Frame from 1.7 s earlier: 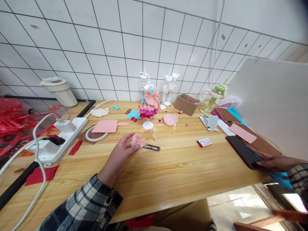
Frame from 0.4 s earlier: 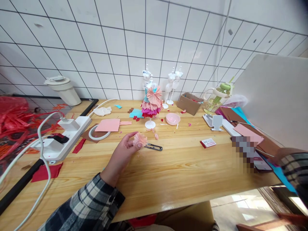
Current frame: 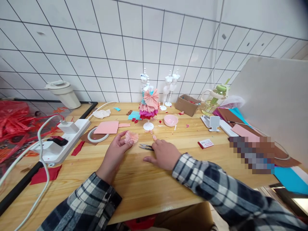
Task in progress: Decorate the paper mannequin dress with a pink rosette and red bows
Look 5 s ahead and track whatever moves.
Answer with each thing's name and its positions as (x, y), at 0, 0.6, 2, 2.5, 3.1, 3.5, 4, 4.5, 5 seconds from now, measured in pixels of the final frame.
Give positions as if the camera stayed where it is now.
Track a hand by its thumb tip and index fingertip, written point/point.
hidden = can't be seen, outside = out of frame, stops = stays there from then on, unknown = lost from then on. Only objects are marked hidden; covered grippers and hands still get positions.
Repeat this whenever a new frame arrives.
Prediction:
pink pleated paper rosette: (131, 137) (131, 137) (135, 139) (136, 139) (135, 139) (136, 140) (137, 140) (135, 140) (137, 142)
left hand: (135, 140)/(128, 131) (135, 140)/(129, 132) (136, 143)/(132, 135) (138, 144)/(133, 136) (137, 144)/(132, 135) (138, 145)/(134, 135) (139, 145)/(135, 135) (137, 144)/(133, 134) (142, 146)/(136, 135)
right hand: (147, 156)/(154, 149) (151, 150)/(152, 148) (142, 144)/(144, 154) (142, 146)/(144, 155) (142, 145)/(144, 155) (141, 146)/(145, 155) (140, 146)/(146, 155) (140, 146)/(146, 155) (140, 146)/(144, 149)

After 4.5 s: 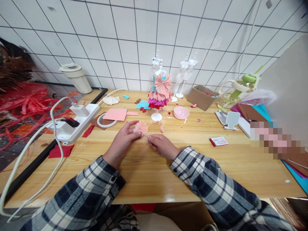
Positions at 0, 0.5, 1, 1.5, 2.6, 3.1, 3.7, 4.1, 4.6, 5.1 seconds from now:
black thread snips: (147, 136) (155, 132) (156, 130) (158, 131) (147, 136) stops
left hand: (143, 132)/(139, 122) (148, 135)/(142, 124) (145, 133)/(141, 123) (148, 136)/(145, 125) (145, 132)/(141, 123) (145, 133)/(141, 123) (143, 132)/(140, 121) (143, 133)/(141, 122) (145, 133)/(141, 122) (145, 132)/(141, 121)
right hand: (146, 135)/(151, 145) (146, 136)/(150, 139) (150, 131)/(150, 134) (148, 135)/(152, 135) (149, 134)/(149, 145) stops

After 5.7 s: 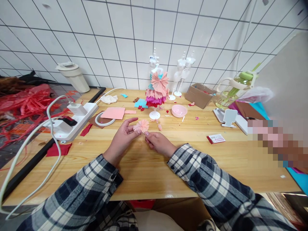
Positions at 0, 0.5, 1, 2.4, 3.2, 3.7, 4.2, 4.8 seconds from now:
black thread snips: (145, 134) (145, 134) (152, 129) (144, 133) (144, 133) (144, 133) (149, 132) (154, 131)
left hand: (143, 130)/(138, 119) (143, 130)/(138, 119) (143, 131)/(139, 120) (139, 128)/(135, 123) (141, 129)/(139, 123) (139, 129)/(138, 123) (140, 130)/(138, 124) (145, 132)/(143, 126)
right hand: (144, 133)/(148, 142) (143, 133)/(149, 144) (145, 131)/(146, 133) (145, 133)/(145, 141) (144, 134)/(146, 142) (145, 133)/(146, 143) (149, 129)/(148, 137) (146, 133)/(146, 131)

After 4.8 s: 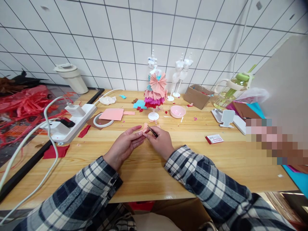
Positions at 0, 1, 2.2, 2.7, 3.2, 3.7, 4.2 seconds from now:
pink pleated paper rosette: (145, 128) (146, 127) (138, 126) stops
black thread snips: (153, 132) hidden (145, 134) (144, 134) stops
left hand: (143, 133)/(142, 127) (141, 131)/(141, 126) (138, 130)/(135, 129) stops

